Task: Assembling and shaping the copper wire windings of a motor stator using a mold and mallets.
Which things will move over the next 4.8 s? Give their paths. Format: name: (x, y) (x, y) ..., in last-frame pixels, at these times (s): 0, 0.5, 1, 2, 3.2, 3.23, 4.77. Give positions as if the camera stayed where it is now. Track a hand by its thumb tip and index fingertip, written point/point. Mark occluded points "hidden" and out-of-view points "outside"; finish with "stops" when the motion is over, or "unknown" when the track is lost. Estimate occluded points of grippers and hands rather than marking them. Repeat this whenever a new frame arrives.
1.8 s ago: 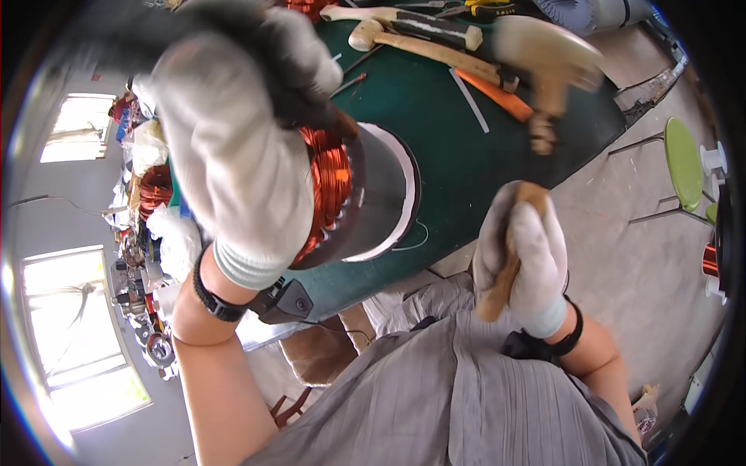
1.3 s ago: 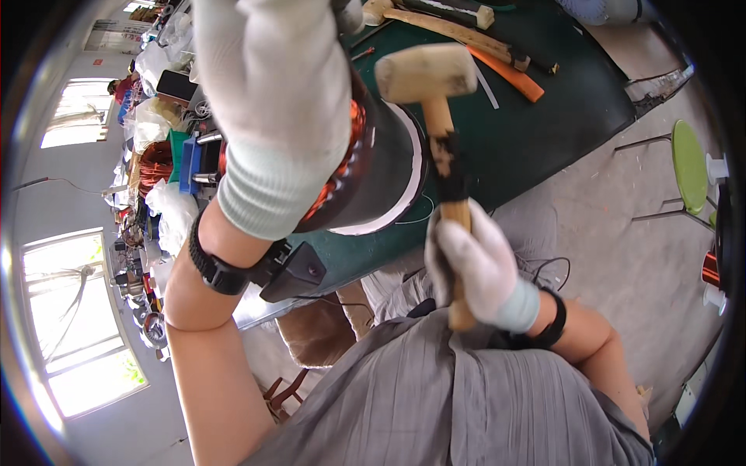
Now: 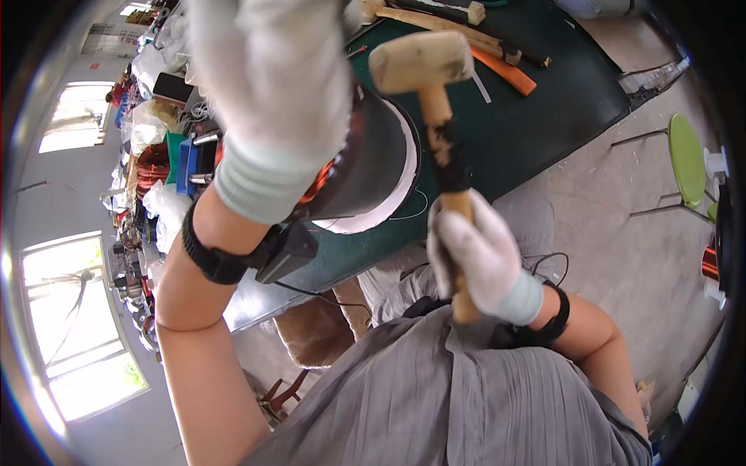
large mallet with black-taped handle: (446, 151) (453, 195) (567, 76) (530, 90) (524, 159) (430, 156) (481, 143)
black-wrapped flat shaping stick: hidden (227, 26) (236, 1) (260, 18) (242, 21) (245, 23) (227, 42)
stator with copper windings: (350, 157) (342, 126) (333, 109) (332, 121) (340, 140) (332, 143) (328, 139)
round white-topped turntable: (390, 175) (391, 180) (381, 145) (382, 157) (389, 167) (384, 169) (391, 150)
right hand: (445, 213)/(432, 222) (448, 265)/(441, 255) (557, 119)/(528, 135) (525, 130)/(497, 149) (516, 201)/(489, 200) (480, 211)/(459, 213) (470, 223)/(450, 224)

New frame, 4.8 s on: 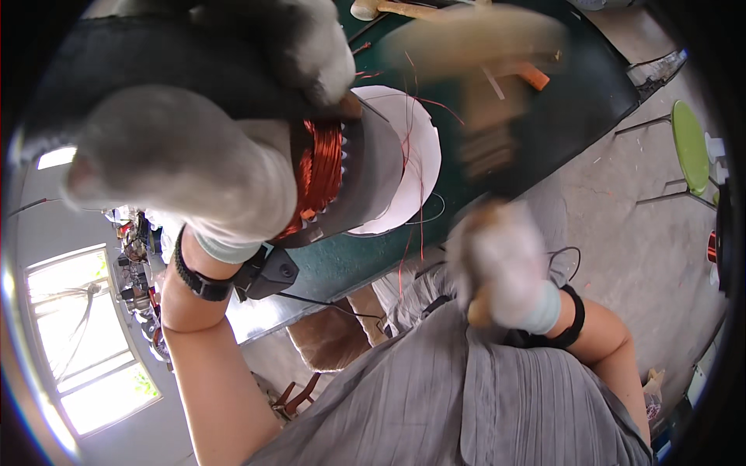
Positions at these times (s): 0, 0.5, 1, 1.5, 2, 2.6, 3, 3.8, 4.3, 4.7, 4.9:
large mallet with black-taped handle: (490, 146) (436, 134) (439, 139) (517, 144) (494, 158) (472, 173) (469, 187) (572, 144) (582, 163) (601, 169) (607, 173)
black-wrapped flat shaping stick: (198, 70) (221, 56) (242, 46) (118, 192) (313, 234) (124, 142) (299, 64) (347, 60) (239, 74) (300, 55) (333, 48)
stator with copper windings: (332, 169) (322, 190) (332, 177) (300, 168) (300, 168) (325, 167) (355, 182) (347, 186) (326, 185) (343, 198) (340, 188)
round white-topped turntable: (399, 163) (384, 176) (396, 173) (393, 162) (393, 162) (415, 185) (429, 188) (401, 196) (388, 208) (378, 221) (381, 211)
right hand: (483, 231)/(462, 231) (444, 215)/(430, 221) (466, 208)/(458, 215) (502, 214)/(484, 223) (489, 220)/(478, 230) (477, 248)/(468, 251) (469, 256)/(462, 258) (528, 214)/(505, 218) (534, 215)/(510, 208) (561, 211)/(529, 203) (554, 229)/(523, 221)

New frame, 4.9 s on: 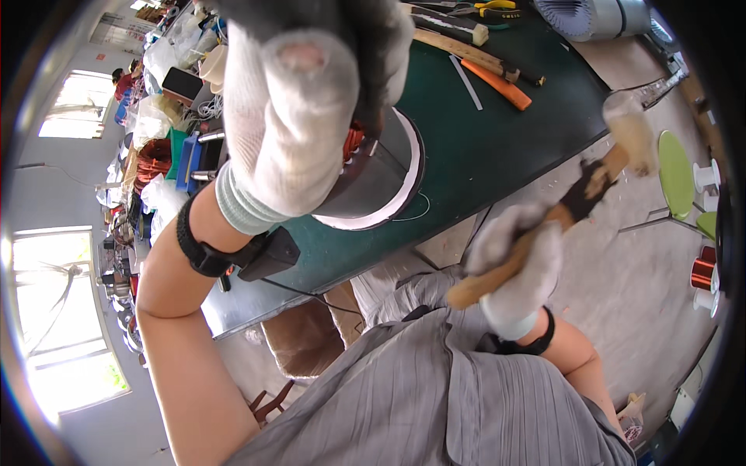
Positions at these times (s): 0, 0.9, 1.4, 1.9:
large mallet with black-taped handle: (586, 190) outside stops
black-wrapped flat shaping stick: (356, 58) (520, 36) stops
stator with copper windings: (356, 163) (320, 141) stops
round white-topped turntable: (390, 177) (370, 190) stops
slim dark metal pick tool: (366, 55) (366, 55) (356, 73) (431, 91)
left hand: (140, 136)/outside (382, 277)/(383, 251) (321, 271)/(321, 259) (319, 272)/(317, 261)
right hand: (532, 227)/(505, 221) (515, 26)/outside (358, 69)/(363, 68) (471, 93)/(457, 101)

